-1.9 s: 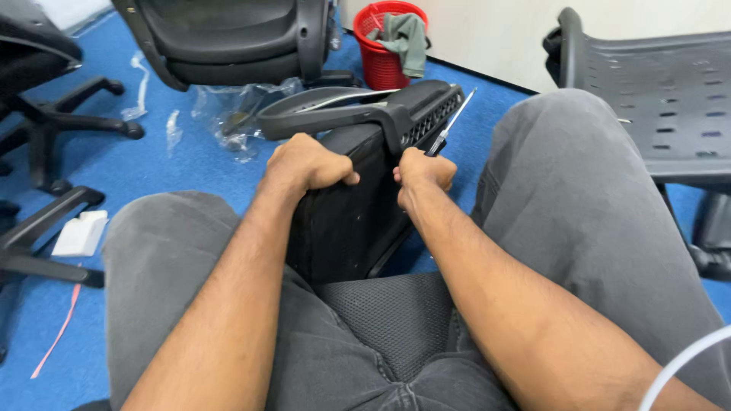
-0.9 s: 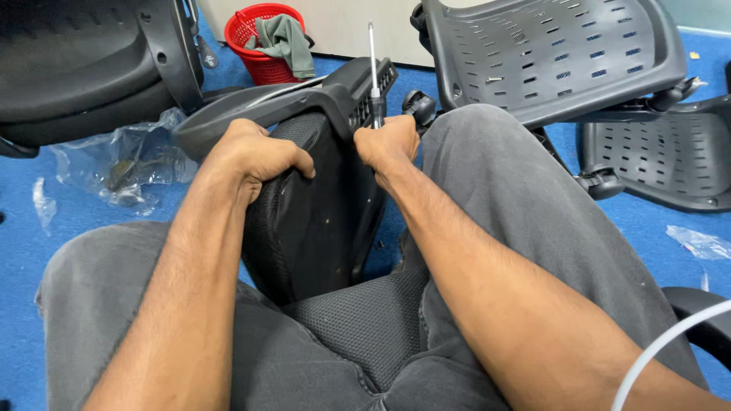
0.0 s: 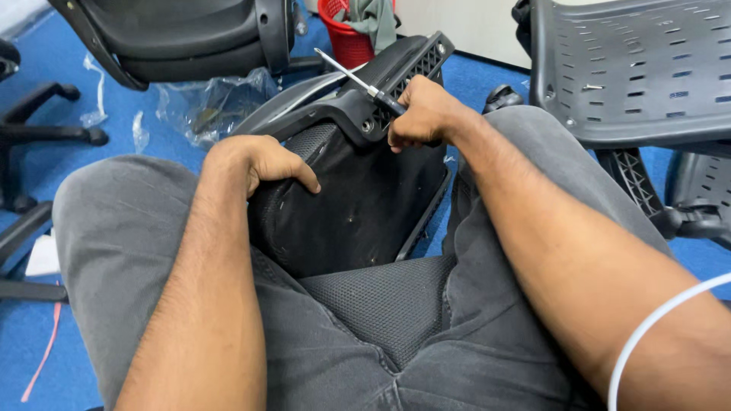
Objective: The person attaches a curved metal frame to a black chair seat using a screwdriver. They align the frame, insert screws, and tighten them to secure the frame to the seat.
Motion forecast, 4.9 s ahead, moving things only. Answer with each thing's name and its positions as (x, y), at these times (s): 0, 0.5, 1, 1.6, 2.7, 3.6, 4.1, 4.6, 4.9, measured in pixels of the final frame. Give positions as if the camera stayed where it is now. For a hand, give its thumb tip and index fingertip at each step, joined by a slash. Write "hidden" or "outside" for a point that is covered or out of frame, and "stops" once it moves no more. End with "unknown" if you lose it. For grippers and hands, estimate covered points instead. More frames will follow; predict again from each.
black chair seat with curved armrest frame: (348, 188) (340, 188) (343, 176) (337, 187) (362, 176) (332, 190) (327, 191) (320, 194) (330, 191)
black-handled screwdriver: (375, 94) (347, 94) (332, 93) (361, 117) (357, 145) (322, 121) (337, 122) (344, 123) (357, 125)
left hand: (314, 187)/(294, 181) (301, 160)/(230, 108) (302, 95)/(259, 126) (302, 105)/(256, 118) (303, 94)/(261, 119) (272, 123)/(228, 130) (279, 128)/(235, 134) (256, 103)/(249, 136) (304, 129)/(261, 119)
right hand: (393, 141)/(396, 140) (366, 144)/(364, 144) (345, 141)/(346, 145) (350, 150)/(350, 157) (323, 162)/(325, 162) (291, 145)/(287, 144) (294, 147)/(311, 157) (301, 136)/(314, 148) (316, 136)/(328, 148)

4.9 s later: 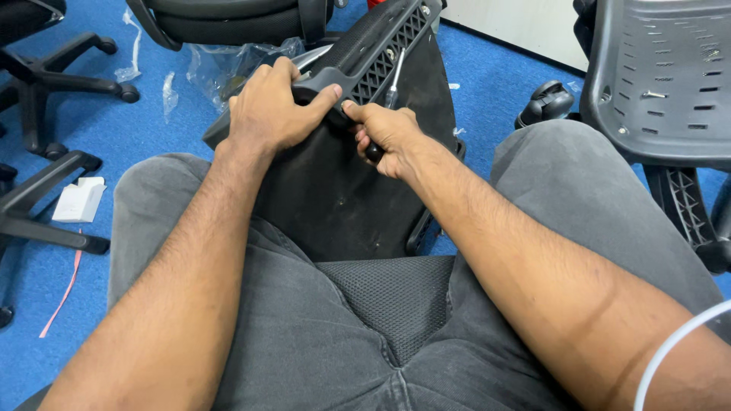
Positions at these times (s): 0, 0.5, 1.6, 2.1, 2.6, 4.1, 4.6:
black chair seat with curved armrest frame: (354, 166) (359, 160) (403, 144) (405, 138) (395, 155) (371, 168) (366, 159)
black-handled screwdriver: (391, 97) (405, 94) (450, 132) (459, 123) (443, 148) (425, 152) (426, 162)
left hand: (335, 95)/(290, 81) (283, 74)/(193, 113) (342, 63)/(248, 85) (431, 96)/(344, 54) (380, 141)/(352, 69) (305, 70)/(236, 98) (271, 61)/(213, 88)
right hand: (345, 105)/(357, 119) (359, 100)/(375, 113) (429, 87)/(432, 113) (435, 80)/(441, 103) (415, 100)/(423, 126) (371, 135)/(385, 161) (431, 178)/(441, 174)

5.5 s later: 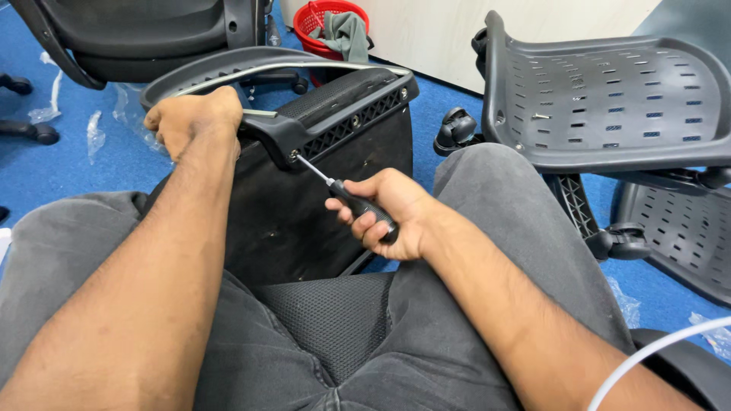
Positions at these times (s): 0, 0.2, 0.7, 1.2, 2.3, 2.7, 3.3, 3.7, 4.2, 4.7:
black-handled screwdriver: (338, 188) (334, 187) (342, 173) (339, 171) (340, 189) (335, 194) (333, 189) (340, 191) (346, 193) (355, 179)
left hand: (218, 106)/(162, 128) (209, 101)/(156, 126) (197, 86)/(179, 108) (165, 81)/(182, 80) (167, 115)/(179, 110) (167, 113)/(181, 107) (172, 108)/(183, 105) (171, 110)/(185, 107) (176, 112)/(188, 108) (177, 106)/(195, 103)
right hand: (339, 186)/(336, 194) (346, 192)/(344, 192) (348, 194)/(355, 183) (351, 188)/(354, 175) (354, 197)/(353, 201) (343, 210)/(349, 212) (350, 210)/(362, 203) (356, 206)/(362, 213) (359, 210)/(371, 214) (381, 198)/(392, 190)

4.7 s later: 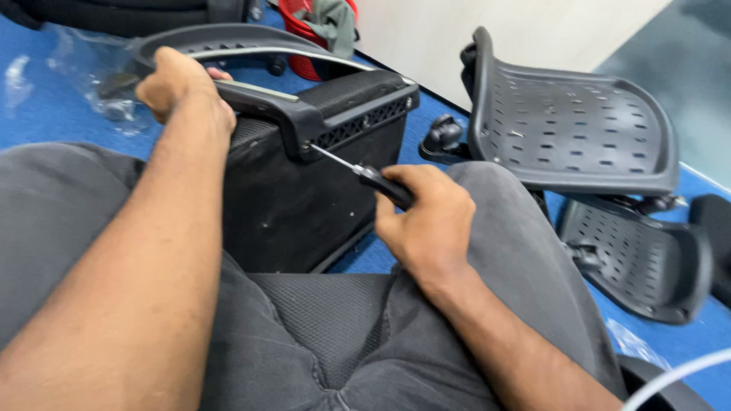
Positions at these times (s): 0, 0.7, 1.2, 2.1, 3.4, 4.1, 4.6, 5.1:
black-handled screwdriver: (365, 174) (386, 172) (380, 183) (376, 169) (368, 180) (385, 171) (378, 176) (363, 179)
left hand: (166, 63)/(187, 63) (182, 64)/(199, 62) (180, 65)/(196, 65) (181, 62)/(195, 60) (168, 61)/(189, 63) (181, 24)/(178, 53) (189, 30)/(198, 52) (184, 49)/(205, 57)
right hand: (389, 197)/(403, 190) (400, 196)/(416, 190) (391, 202)/(402, 203) (381, 192)/(395, 191) (397, 177)/(377, 208) (391, 194)/(409, 193) (385, 199)/(403, 195) (367, 192)/(374, 181)

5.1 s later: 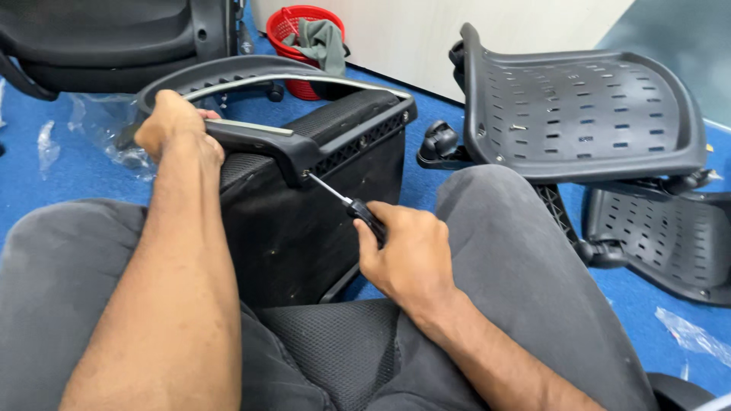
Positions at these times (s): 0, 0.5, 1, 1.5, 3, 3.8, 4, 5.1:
black-handled screwdriver: (353, 207) (355, 201) (358, 210) (366, 208) (369, 192) (362, 199) (363, 195) (372, 191)
left hand: (170, 100)/(191, 104) (160, 106)/(182, 114) (173, 108)/(187, 119) (180, 106)/(197, 117) (175, 101)/(194, 114) stops
right hand: (358, 220)/(365, 207) (371, 204)/(370, 208) (375, 204)/(362, 217) (384, 218)/(389, 218) (394, 194)/(397, 198) (384, 204)/(373, 220) (393, 195)/(377, 212) (391, 204)/(396, 207)

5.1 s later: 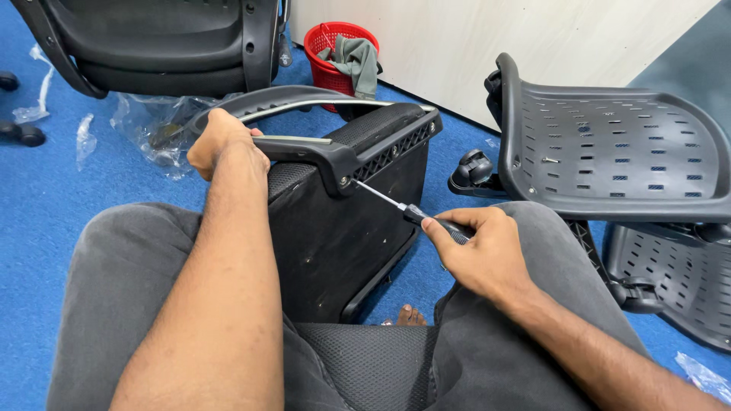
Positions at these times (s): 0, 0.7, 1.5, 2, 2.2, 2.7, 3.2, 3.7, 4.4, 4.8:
black chair seat with curved armrest frame: (343, 211) (340, 213) (338, 212) (334, 211) (333, 209) (338, 211) (337, 210) (355, 234) (365, 239) (333, 230)
black-handled screwdriver: (411, 212) (396, 217) (394, 221) (402, 209) (391, 218) (398, 210) (420, 219) (448, 219) (436, 235) hidden
left hand: (222, 119)/(237, 124) (220, 113)/(235, 121) (212, 110)/(227, 121) (215, 116)/(231, 122) (212, 116)/(228, 123) (212, 119)/(228, 125) (209, 124)/(227, 127) (247, 141)/(258, 140) (332, 127)/(285, 95) (457, 215)/(431, 171)
right hand: (431, 227)/(434, 229) (414, 229)/(418, 225) (406, 224)/(397, 232) (416, 222)/(422, 218) (412, 216)/(400, 230) (418, 221)/(422, 228) (438, 213)/(439, 240) (451, 209)/(450, 232) (427, 223)/(434, 240) (415, 233)/(424, 247)

